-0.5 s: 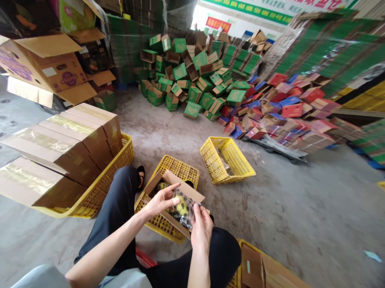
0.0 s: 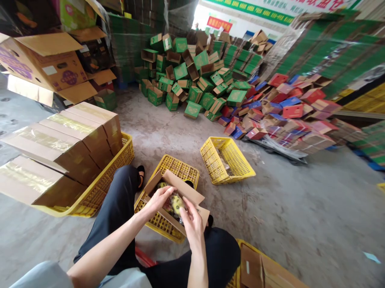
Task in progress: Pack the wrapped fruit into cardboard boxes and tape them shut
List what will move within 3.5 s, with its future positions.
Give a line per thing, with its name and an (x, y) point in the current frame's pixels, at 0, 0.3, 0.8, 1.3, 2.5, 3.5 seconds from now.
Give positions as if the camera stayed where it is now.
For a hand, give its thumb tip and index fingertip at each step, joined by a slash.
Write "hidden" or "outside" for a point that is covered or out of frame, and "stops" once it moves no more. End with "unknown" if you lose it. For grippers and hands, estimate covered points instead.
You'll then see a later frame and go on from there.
plastic-wrapped pack of green fruit: (177, 205) (185, 207) (181, 209) stops
left hand: (176, 188)/(178, 190) (172, 184)/(173, 185) (164, 200)/(167, 200) (170, 203)/(171, 200) (176, 201)/(176, 198) (179, 190)/(175, 198)
right hand: (181, 207)/(182, 197) (192, 206)/(191, 199) (173, 210)/(175, 207) (178, 214)/(179, 209) (190, 207)/(189, 202) (190, 203)/(188, 202)

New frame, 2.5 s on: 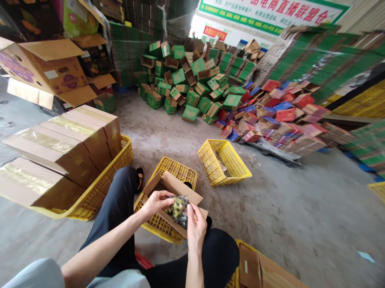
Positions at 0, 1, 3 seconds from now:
plastic-wrapped pack of green fruit: (179, 210) (180, 208) (181, 192)
left hand: (175, 199)/(175, 197) (178, 189)/(174, 197) (176, 183)/(173, 185)
right hand: (189, 205)/(187, 201) (189, 202)/(187, 201) (190, 197)/(194, 187)

